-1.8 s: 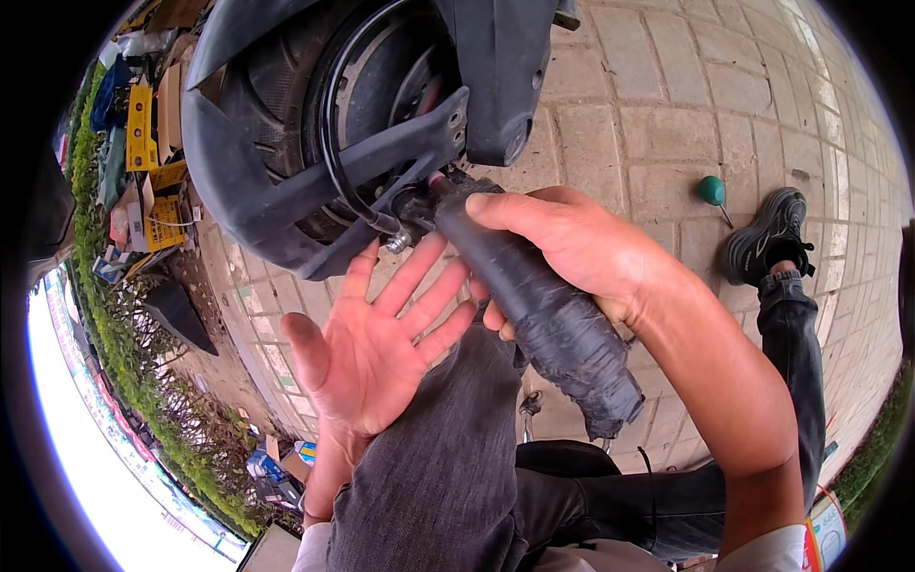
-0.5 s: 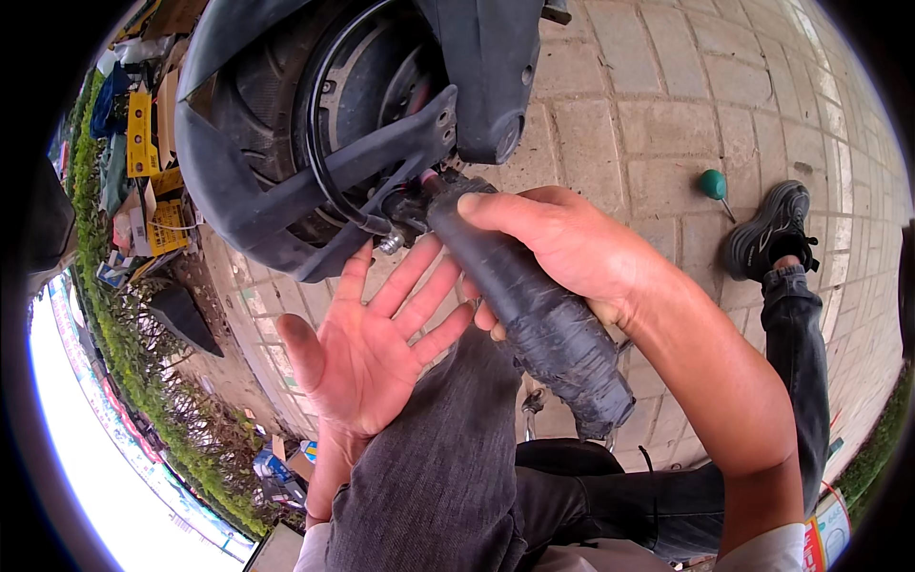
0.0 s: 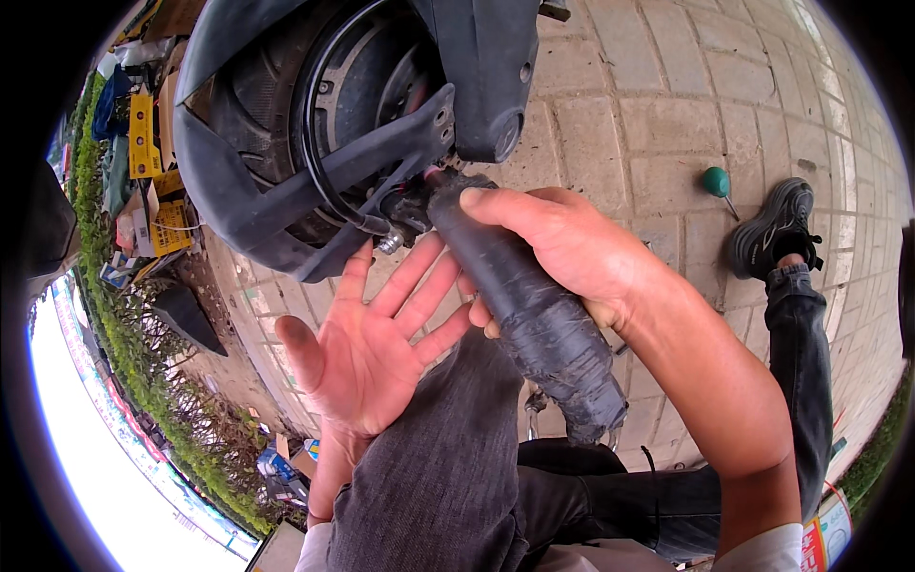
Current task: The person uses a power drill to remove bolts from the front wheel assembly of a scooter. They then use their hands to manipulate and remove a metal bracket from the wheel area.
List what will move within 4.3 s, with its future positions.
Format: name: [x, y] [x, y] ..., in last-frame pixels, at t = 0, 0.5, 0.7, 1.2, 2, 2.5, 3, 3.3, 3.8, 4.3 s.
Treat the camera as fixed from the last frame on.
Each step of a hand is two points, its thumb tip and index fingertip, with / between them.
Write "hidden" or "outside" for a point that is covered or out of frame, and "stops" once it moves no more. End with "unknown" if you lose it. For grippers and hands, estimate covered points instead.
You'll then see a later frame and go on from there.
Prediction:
black taped rotary grinder tool: [528, 303] [540, 314] [525, 316] [521, 318] [532, 325] [532, 322] [529, 321] [525, 321] stops
right hand: [468, 195]/[467, 255] [481, 219]/[482, 274] [463, 221]/[469, 276] [463, 221]/[458, 270] [469, 224]/[469, 271] [481, 222]/[472, 282] [473, 219]/[472, 276] [469, 220]/[467, 273] [476, 220]/[464, 281] [476, 215]/[469, 279]

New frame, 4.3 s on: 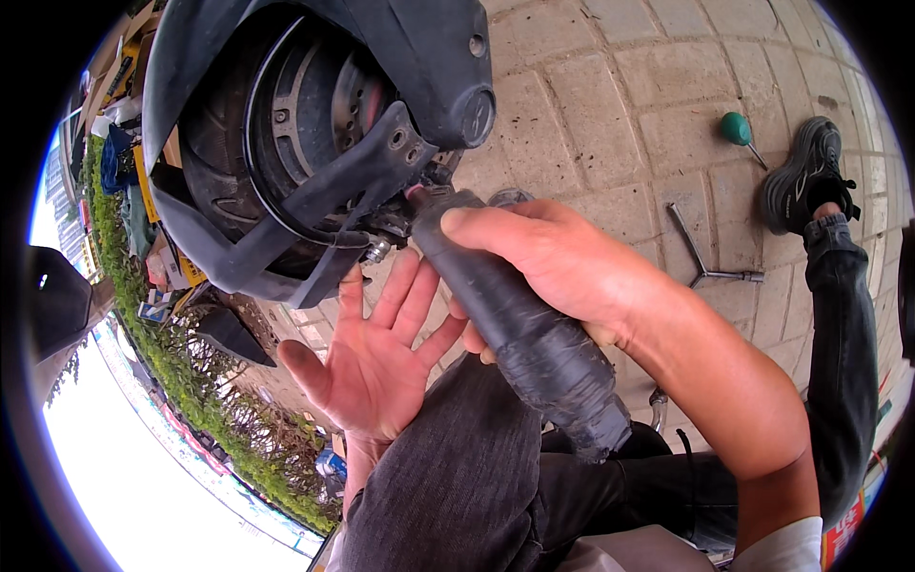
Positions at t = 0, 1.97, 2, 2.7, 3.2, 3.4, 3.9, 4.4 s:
black taped rotary grinder tool: [519, 322] [520, 323] [523, 321] [595, 313] [650, 244] [661, 246] [682, 298] [693, 305]
dark grey mudguard with bracket arm: [297, 210] hidden hidden [303, 205] [303, 197] [306, 191] stops
right hand: [447, 212]/[461, 277] [449, 221]/[459, 284] [454, 222]/[464, 282] [578, 253]/[578, 246] [639, 257]/[657, 247] [650, 261]/[666, 252] [696, 280]/[699, 266] [707, 286]/[714, 277]

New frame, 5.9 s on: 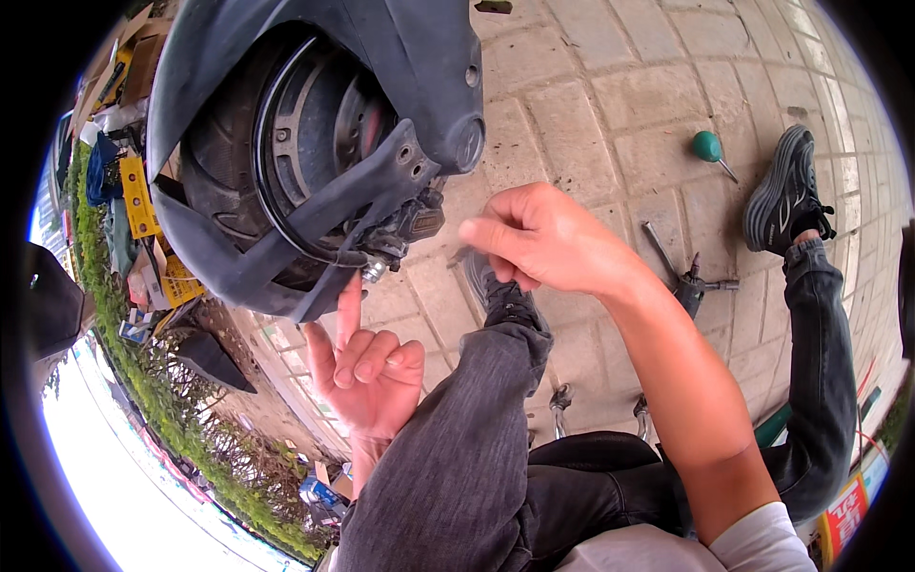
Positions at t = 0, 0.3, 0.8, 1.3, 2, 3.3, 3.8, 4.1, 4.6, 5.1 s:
dark grey mudguard with bracket arm: [307, 222] [311, 220] [311, 223] [312, 222] [309, 228] [325, 223] [324, 219] [324, 235] [332, 231] [332, 231]
left hand: [300, 323]/[354, 266] [304, 323]/[357, 265] [303, 321]/[358, 263] [304, 320]/[359, 262] [307, 320]/[362, 260] [317, 320]/[367, 260] [312, 321]/[359, 260] [324, 304]/[353, 280] [325, 309]/[360, 281] [323, 312]/[361, 277]
right hand: [466, 239]/[483, 249] [440, 211]/[433, 210] [403, 210]/[408, 219] [386, 216]/[400, 228] [461, 227]/[480, 228] [392, 228]/[406, 250] [426, 260]/[423, 241] [392, 309]/[395, 293] [355, 275]/[352, 282] [379, 299]/[386, 319]

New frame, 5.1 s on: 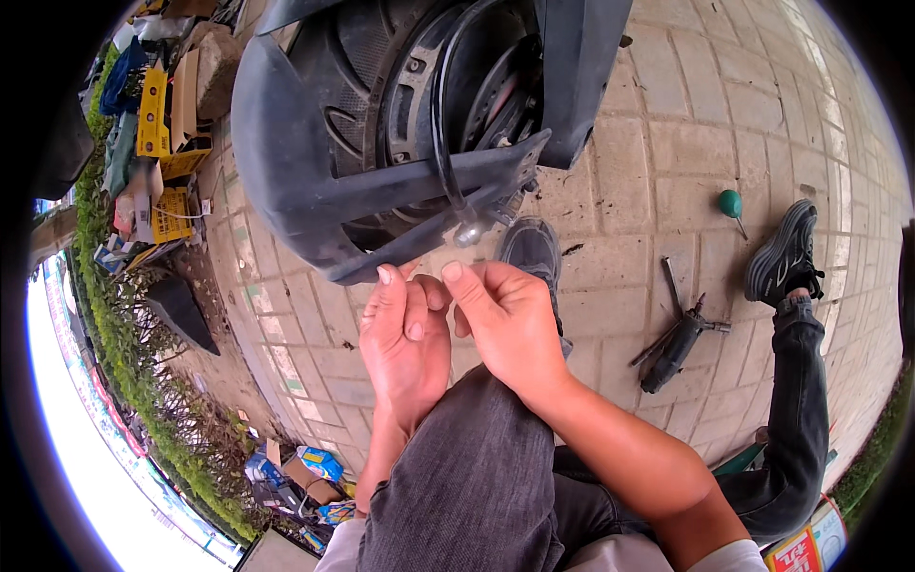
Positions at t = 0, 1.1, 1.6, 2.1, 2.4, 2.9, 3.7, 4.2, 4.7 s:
dark grey mudguard with bracket arm: [400, 186] [394, 174] [395, 174] [393, 171] [394, 171] [422, 172] [489, 148] [490, 146] [494, 153]
left hand: [373, 269]/[421, 241] [382, 250]/[434, 219] [383, 250]/[436, 219] [383, 249]/[436, 219] [383, 252]/[438, 222] [385, 288]/[394, 275] [463, 154]/[487, 108] [470, 145]/[498, 100] [466, 148]/[496, 107]
right hand: [448, 266]/[445, 290] [539, 175]/[527, 185] [506, 189]/[518, 203] [501, 191]/[527, 206] [497, 191]/[520, 207] [541, 241]/[545, 193] [485, 255]/[492, 179] [487, 251]/[495, 177] [505, 264]/[503, 197]

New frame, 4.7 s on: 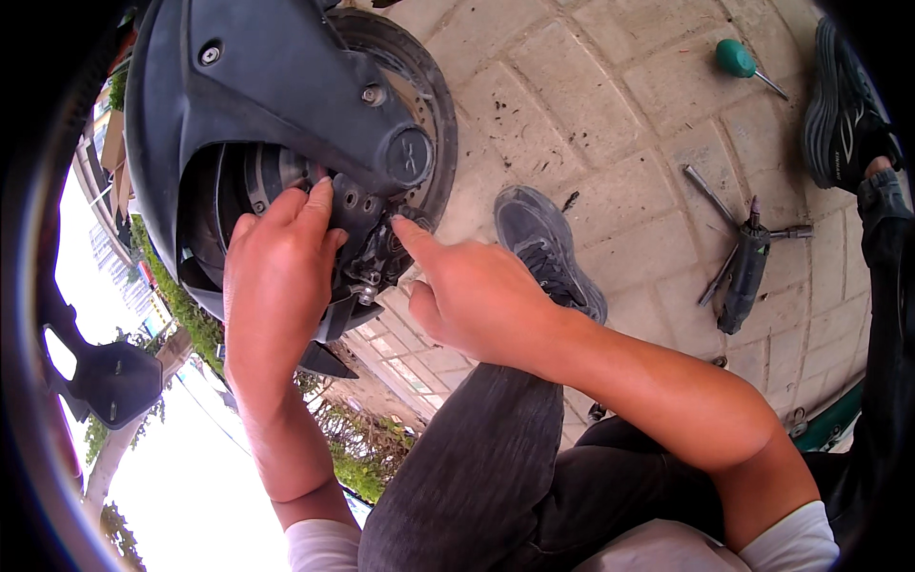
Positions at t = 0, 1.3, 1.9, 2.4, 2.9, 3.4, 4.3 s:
left hand: [327, 236]/[327, 186] [327, 229]/[322, 188] [339, 224]/[330, 188] [316, 258]/[323, 180] [313, 256]/[333, 177] unknown
right hand: [426, 293]/[412, 225] [420, 196]/[447, 163] [410, 264]/[402, 212] [409, 268]/[396, 211] [386, 278]/[388, 209] [394, 292]/[390, 219] [414, 271]/[395, 213]

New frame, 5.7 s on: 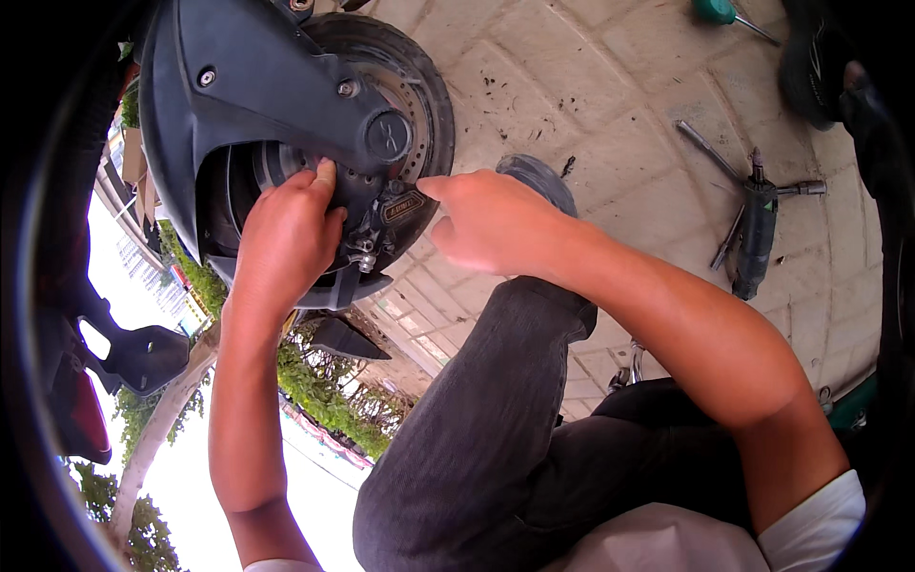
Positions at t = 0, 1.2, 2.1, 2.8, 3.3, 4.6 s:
black taped rotary grinder tool: [753, 236] [739, 218] [581, 238] [510, 300] [481, 310] [477, 304]
dark grey mudguard with bracket arm: [357, 200] [353, 205] [349, 206] [349, 212] stops
left hand: [332, 220]/[330, 164] [322, 195]/[313, 197] [323, 178]/[323, 185] stops
right hand: [452, 232]/[438, 198] [728, 224]/[738, 189] [564, 196]/[567, 168] [445, 252]/[467, 248] [403, 259]/[434, 254] [400, 245]/[429, 242]

